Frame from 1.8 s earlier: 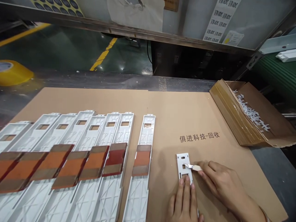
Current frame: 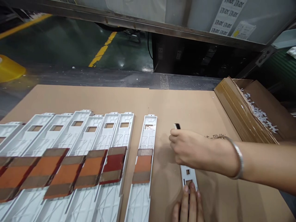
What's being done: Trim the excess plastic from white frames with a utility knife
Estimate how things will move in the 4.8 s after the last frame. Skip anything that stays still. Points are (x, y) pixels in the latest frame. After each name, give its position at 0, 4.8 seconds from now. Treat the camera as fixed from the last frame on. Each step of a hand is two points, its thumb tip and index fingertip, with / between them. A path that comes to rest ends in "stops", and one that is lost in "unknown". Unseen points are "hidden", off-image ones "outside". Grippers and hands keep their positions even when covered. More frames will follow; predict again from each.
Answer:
slim utility knife: (178, 131) (197, 156)
right hand: (184, 153)/(190, 158) (198, 156)/(202, 154)

